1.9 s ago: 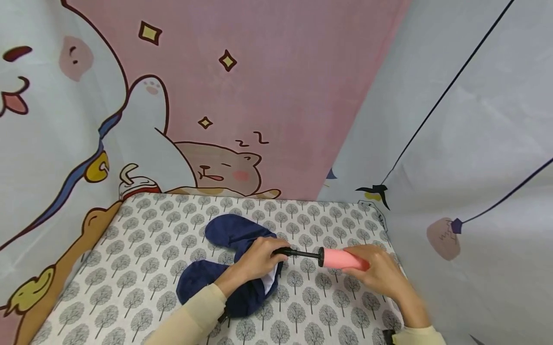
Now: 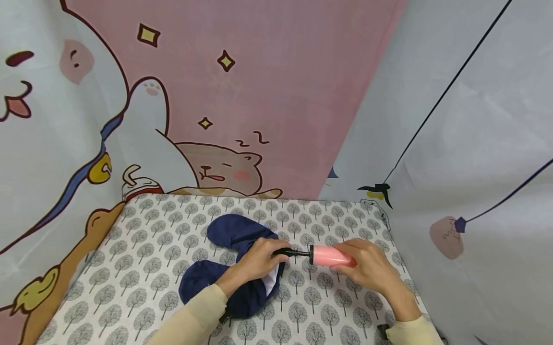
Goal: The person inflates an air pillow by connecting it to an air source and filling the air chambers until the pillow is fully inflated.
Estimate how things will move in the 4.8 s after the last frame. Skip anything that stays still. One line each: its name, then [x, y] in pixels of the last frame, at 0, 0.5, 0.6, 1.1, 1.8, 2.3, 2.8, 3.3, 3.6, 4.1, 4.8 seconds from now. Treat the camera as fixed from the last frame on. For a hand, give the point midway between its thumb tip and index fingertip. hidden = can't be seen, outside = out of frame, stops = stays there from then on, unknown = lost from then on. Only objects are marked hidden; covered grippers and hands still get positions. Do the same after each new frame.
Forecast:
pink and black hand air pump: [322, 255] [312, 256] [314, 255] [337, 255] [322, 256] [313, 255] [338, 256] [336, 255] [314, 253] [312, 253] [345, 257]
right hand: [339, 260] [328, 259] [330, 259] [357, 258] [338, 260] [329, 260] [356, 258] [354, 258] [330, 257] [327, 258] [362, 260]

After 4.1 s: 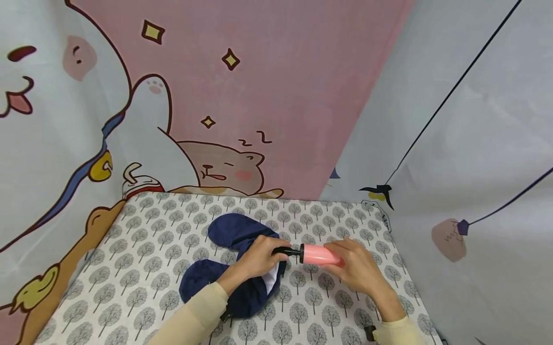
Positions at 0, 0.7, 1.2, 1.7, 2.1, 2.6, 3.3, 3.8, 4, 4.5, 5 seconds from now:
pink and black hand air pump: [314, 254] [347, 258] [325, 257] [312, 256] [327, 257] [351, 253] [315, 253] [323, 255] [333, 256] [349, 254] [320, 256]
right hand: [329, 258] [364, 262] [342, 263] [327, 259] [344, 262] [369, 258] [330, 257] [340, 260] [350, 260] [367, 258] [335, 259]

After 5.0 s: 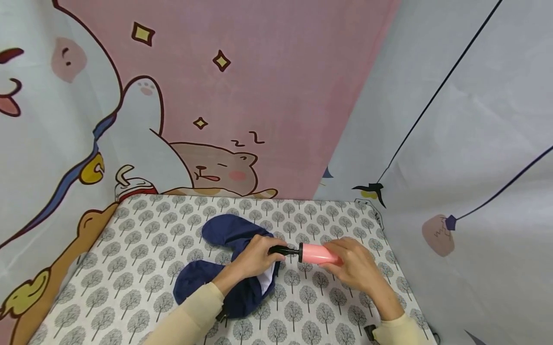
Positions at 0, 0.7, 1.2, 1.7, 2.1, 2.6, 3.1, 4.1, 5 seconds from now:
pink and black hand air pump: [313, 254] [327, 254] [326, 255] [308, 253] [318, 257] [346, 256] [314, 254] [339, 252] [305, 254]
right hand: [328, 257] [344, 258] [344, 259] [324, 257] [333, 261] [364, 263] [329, 258] [357, 255] [320, 259]

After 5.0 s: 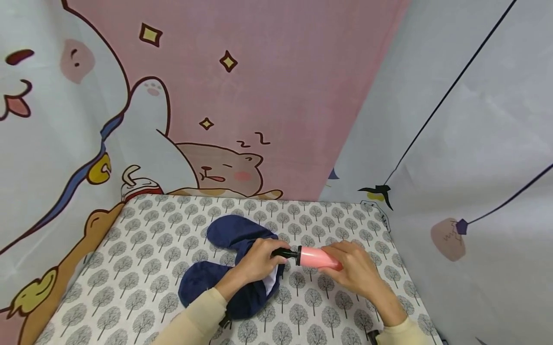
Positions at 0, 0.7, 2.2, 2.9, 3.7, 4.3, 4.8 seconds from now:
pink and black hand air pump: [311, 257] [332, 254] [330, 254] [328, 254] [327, 256] [343, 255] [314, 253]
right hand: [326, 261] [350, 260] [348, 259] [345, 259] [344, 261] [362, 260] [331, 257]

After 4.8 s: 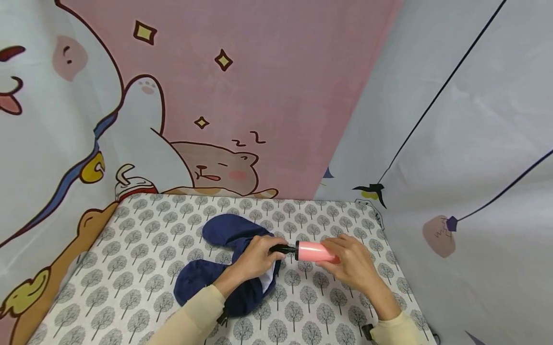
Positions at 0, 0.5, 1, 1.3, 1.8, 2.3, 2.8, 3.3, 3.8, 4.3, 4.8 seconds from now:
pink and black hand air pump: [309, 251] [320, 253] [335, 252] [315, 250] [320, 253] [334, 254] [309, 251] [320, 254] [338, 253] [308, 251] [320, 252]
right hand: [326, 255] [338, 257] [353, 256] [332, 253] [338, 257] [352, 259] [323, 256] [338, 260] [357, 258] [324, 255] [338, 257]

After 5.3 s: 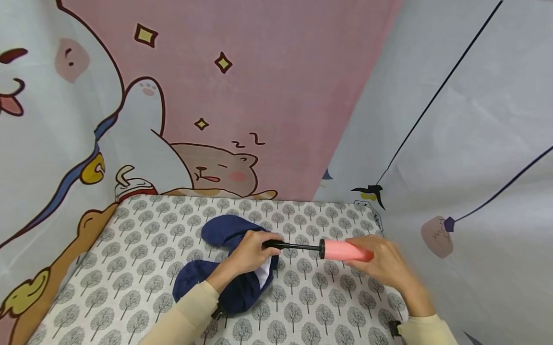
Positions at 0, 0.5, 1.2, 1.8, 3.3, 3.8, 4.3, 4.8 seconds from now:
pink and black hand air pump: [333, 250] [306, 250] [327, 253] [325, 254] [319, 253] [309, 250] [343, 248] [315, 250]
right hand: [352, 254] [323, 254] [345, 258] [343, 259] [335, 257] [326, 255] [361, 252] [332, 253]

